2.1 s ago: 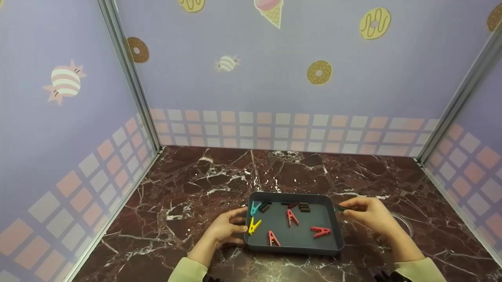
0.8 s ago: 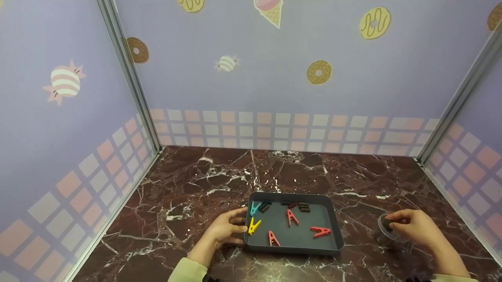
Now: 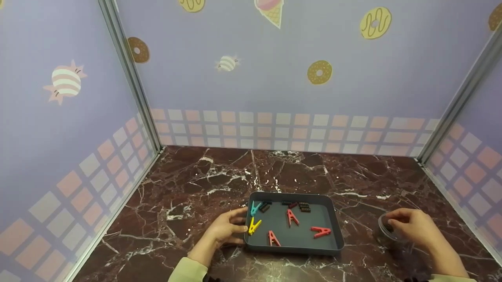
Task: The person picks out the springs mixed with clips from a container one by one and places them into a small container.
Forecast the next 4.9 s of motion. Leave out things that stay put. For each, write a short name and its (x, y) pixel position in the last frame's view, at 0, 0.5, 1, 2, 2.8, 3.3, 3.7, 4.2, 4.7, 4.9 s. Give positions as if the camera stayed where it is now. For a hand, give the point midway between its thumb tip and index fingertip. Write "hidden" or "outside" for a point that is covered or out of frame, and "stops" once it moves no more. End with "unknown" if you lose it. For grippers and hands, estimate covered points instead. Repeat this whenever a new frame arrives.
right hand: (383, 216) (382, 209) (367, 201) (321, 193) (302, 197) (301, 202) (301, 207) (301, 212) (300, 208) (300, 207)

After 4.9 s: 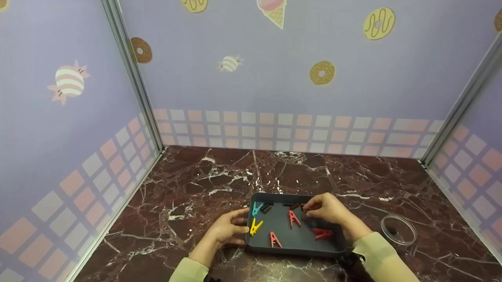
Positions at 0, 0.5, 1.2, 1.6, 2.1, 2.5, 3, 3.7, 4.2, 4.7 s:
small brown spring: (306, 210) (311, 210) (331, 212) (349, 213) (377, 215) (390, 221) (391, 224) (392, 224) (391, 225) (392, 231)
right hand: (302, 208) (307, 209) (328, 211) (347, 212) (373, 212) (387, 217) (389, 222) (389, 223) (390, 222) (390, 216)

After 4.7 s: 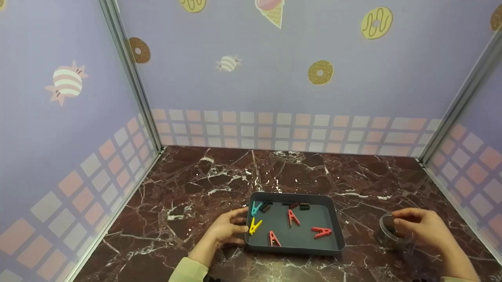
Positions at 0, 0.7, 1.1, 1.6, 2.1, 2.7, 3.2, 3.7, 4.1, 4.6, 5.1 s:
right hand: (388, 215) (365, 202) (348, 199) (328, 197) (312, 196) (303, 200) (302, 204) (301, 208) (300, 211) stops

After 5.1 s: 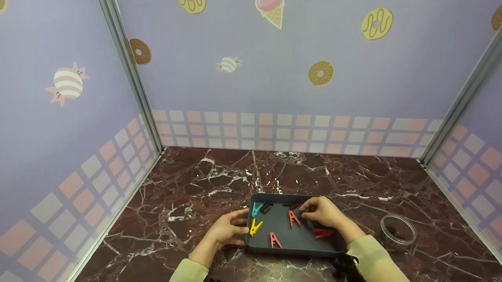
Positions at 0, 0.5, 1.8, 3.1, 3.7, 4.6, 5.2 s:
small dark spring: (301, 212) (308, 210) (362, 204) (389, 220) (391, 226) hidden hidden
right hand: (298, 210) (304, 208) (358, 202) (387, 220) (386, 219) (374, 204) (358, 195)

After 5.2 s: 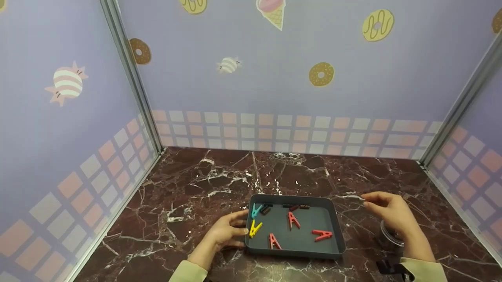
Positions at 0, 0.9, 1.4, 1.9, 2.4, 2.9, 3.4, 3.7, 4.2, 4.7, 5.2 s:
small brown spring: (305, 207) (305, 207) (305, 207) (305, 207) (304, 209) (304, 211) (304, 210) (305, 210) (312, 212) (318, 214) (337, 212)
right hand: (358, 197) (319, 197) (305, 200) (302, 203) (301, 209) (301, 211) (300, 208) (302, 209) (308, 210) (315, 212) (333, 210)

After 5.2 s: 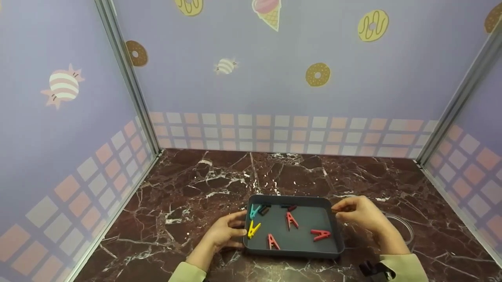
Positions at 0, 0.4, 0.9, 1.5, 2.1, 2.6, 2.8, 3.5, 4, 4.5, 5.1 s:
small brown spring: (335, 211) (354, 209) (376, 211) (387, 221) (386, 222) hidden hidden hidden hidden hidden hidden
right hand: (331, 209) (349, 207) (372, 210) (384, 221) (384, 220) (380, 216) (378, 214) (366, 204) (352, 198) (327, 195) (300, 195)

